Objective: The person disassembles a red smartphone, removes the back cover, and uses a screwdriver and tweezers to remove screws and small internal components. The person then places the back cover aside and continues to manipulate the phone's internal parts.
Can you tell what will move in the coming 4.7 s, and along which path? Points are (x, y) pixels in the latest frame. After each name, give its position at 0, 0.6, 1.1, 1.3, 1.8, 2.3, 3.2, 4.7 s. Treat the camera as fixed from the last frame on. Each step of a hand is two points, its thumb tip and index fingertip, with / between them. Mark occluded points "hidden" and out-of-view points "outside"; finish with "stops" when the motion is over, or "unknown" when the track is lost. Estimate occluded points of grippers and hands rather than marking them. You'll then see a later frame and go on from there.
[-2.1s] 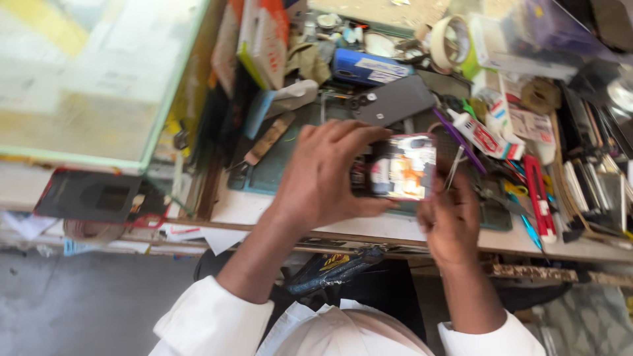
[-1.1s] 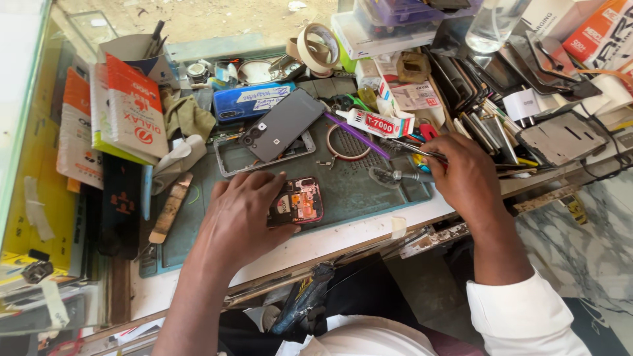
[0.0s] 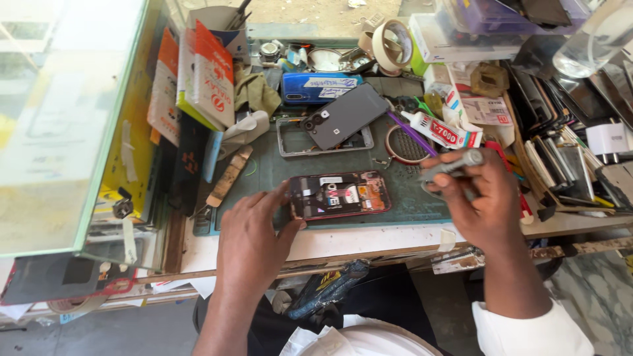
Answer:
silver precision screwdriver: (453, 166) (310, 186) (312, 177) (311, 179) (314, 181) (314, 183) (300, 195) (305, 192)
left hand: (299, 223)/(285, 179) (288, 230)/(268, 203) (278, 220)/(276, 204) (278, 221)/(278, 210) (278, 223)/(275, 214) (276, 222)/(275, 216) (278, 223)/(275, 216) (278, 229)/(273, 222)
right hand: (438, 175)/(445, 157) (295, 199)/(295, 155) (293, 186)/(296, 142) (292, 190)/(294, 145) (295, 194)/(297, 151) (295, 195)/(297, 152) (283, 202)/(276, 170) (302, 186)/(279, 163)

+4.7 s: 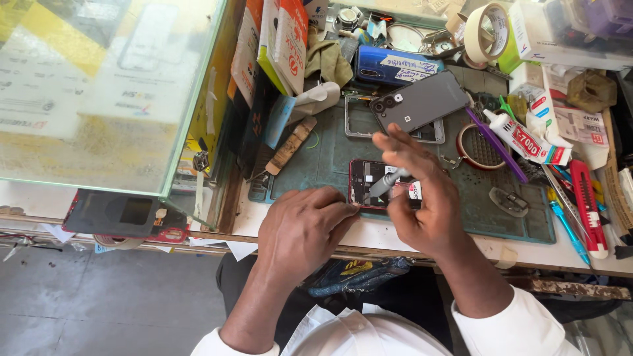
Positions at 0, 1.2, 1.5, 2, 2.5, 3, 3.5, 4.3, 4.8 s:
silver precision screwdriver: (384, 184) (385, 196) (382, 198) (384, 182) (450, 146) (534, 147) (570, 156) (594, 154) (536, 162)
left hand: (356, 219)/(350, 210) (357, 231)/(353, 221) (353, 235)/(351, 224) (352, 227)/(348, 218) (349, 213)/(346, 207) (367, 199)/(359, 207) (380, 206)/(371, 197) (487, 175)/(484, 170) (369, 209)/(363, 194)
right hand: (396, 180)/(386, 152) (391, 199)/(394, 167) (381, 199)/(381, 172) (380, 195)/(390, 145) (440, 161)/(473, 104) (513, 155)/(572, 115) (549, 162)/(609, 130) (572, 158)/outside (515, 174)/(582, 124)

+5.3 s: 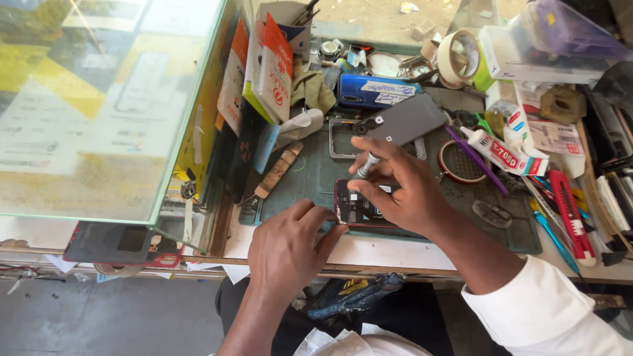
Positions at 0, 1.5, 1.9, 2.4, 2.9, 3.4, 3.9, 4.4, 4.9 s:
silver precision screwdriver: (365, 169) (352, 168) (368, 158) (361, 166) (359, 166) (357, 169) (383, 152) (480, 151) (494, 157)
left hand: (342, 227)/(326, 222) (340, 217)/(327, 211) (342, 217)/(337, 203) (341, 216)/(329, 220) stops
right hand: (351, 187)/(355, 137) (351, 174)/(336, 144) (351, 173)/(354, 130) (352, 180)/(347, 146) (361, 178)/(346, 146) (346, 186)/(347, 142) (380, 168)/(393, 108) (471, 153)/(478, 141) (487, 151)/(490, 145)

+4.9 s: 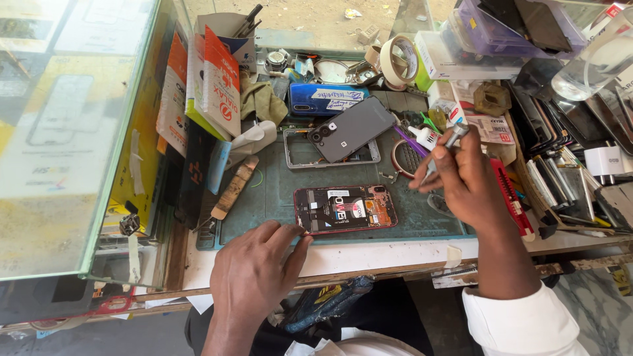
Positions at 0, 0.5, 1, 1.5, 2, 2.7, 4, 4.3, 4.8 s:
silver precision screwdriver: (442, 153) (445, 156) (324, 156) (311, 154) (309, 158) (309, 159) (317, 161) (365, 145) (321, 168)
left hand: (306, 238)/(295, 235) (305, 240)/(294, 236) (304, 242)/(294, 241) (299, 235)/(286, 234) (299, 235)/(285, 236) (299, 236)/(285, 237) (302, 244)/(291, 243) stops
right hand: (436, 149)/(437, 143) (438, 148)/(442, 142) (319, 169)/(311, 122) (302, 167)/(297, 133) (299, 170)/(296, 137) (321, 163)/(290, 134) (314, 178)/(311, 122) (353, 158)/(369, 95) (311, 184)/(309, 136)

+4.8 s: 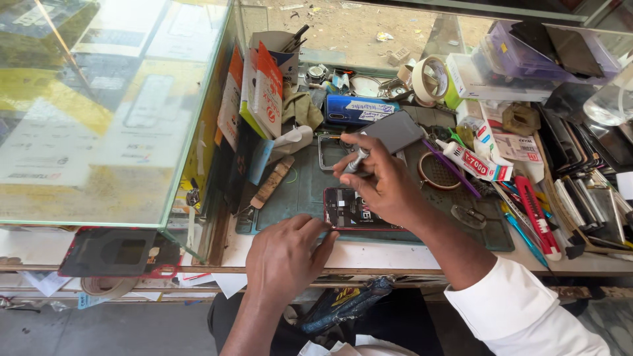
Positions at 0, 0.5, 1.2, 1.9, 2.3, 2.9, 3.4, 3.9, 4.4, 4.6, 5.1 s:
silver precision screwdriver: (354, 164) (357, 162) (364, 160) (457, 158) (410, 149) (342, 155) (339, 154) stops
right hand: (344, 179)/(346, 135) (346, 176)/(351, 133) (353, 173)/(360, 129) (444, 164)/(451, 155) (400, 165)/(406, 138) (332, 169)/(335, 130) (327, 170)/(334, 131) (331, 169)/(322, 133) (345, 164)/(326, 130) stops

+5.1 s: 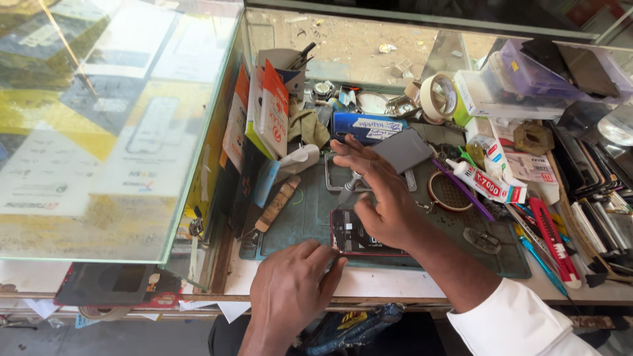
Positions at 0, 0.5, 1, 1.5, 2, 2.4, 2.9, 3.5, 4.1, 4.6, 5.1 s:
silver precision screwdriver: (348, 189) (349, 197) (353, 194) (354, 200) (355, 196) (395, 181) (484, 195) (482, 211) (491, 190) (356, 200) (348, 201)
left hand: (342, 260)/(327, 264) (346, 268)/(331, 270) (345, 268)/(329, 272) (346, 274)/(332, 275) (345, 274)/(333, 271) (346, 276)/(336, 271) (346, 275)/(333, 273) (348, 273)/(334, 272) (346, 275)/(334, 270) (342, 272)/(330, 271) (340, 268)/(323, 270)
right hand: (362, 193)/(338, 159) (362, 202)/(337, 166) (361, 201)/(343, 165) (366, 201)/(345, 170) (347, 209)/(345, 162) (387, 196)/(403, 138) (476, 198)/(487, 176) (464, 226)/(466, 210) (471, 198)/(474, 188) (346, 217)/(350, 170) (336, 218)/(343, 177)

